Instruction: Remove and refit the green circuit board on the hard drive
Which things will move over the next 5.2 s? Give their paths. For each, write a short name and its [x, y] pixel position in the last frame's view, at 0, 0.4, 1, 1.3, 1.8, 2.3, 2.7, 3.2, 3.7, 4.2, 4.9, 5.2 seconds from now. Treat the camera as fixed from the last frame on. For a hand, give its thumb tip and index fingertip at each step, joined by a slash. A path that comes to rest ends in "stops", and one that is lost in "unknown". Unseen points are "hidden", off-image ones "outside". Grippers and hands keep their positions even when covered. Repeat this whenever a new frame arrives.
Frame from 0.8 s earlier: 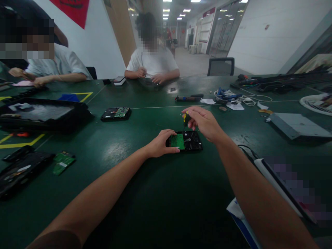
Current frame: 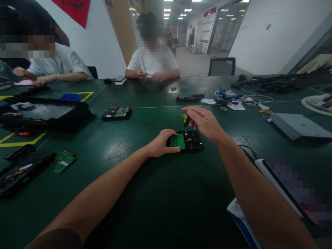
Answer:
right hand: [187, 111]/[182, 113] [184, 115]/[185, 115] [185, 112]/[180, 117] [186, 111]/[182, 116] [183, 112]/[181, 115] [189, 110]/[184, 114] [186, 111]/[186, 115] [185, 112]/[184, 114] [185, 112]/[181, 116] [185, 113]/[187, 115] [186, 113]/[189, 114] [187, 111]/[182, 111]

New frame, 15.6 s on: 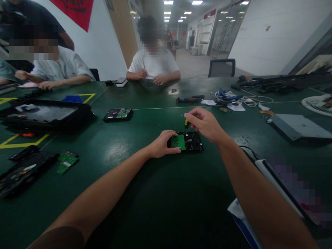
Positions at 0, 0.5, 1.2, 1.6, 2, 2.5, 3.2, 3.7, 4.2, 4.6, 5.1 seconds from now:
right hand: [185, 115]/[188, 118] [190, 110]/[184, 114] [190, 109]/[185, 113] [186, 113]/[188, 117] [188, 111]/[186, 113] [189, 110]/[185, 115] [190, 109]/[185, 114] [186, 114]/[189, 117] [188, 113]/[186, 116] [186, 114]/[188, 116] [189, 112]/[185, 114]

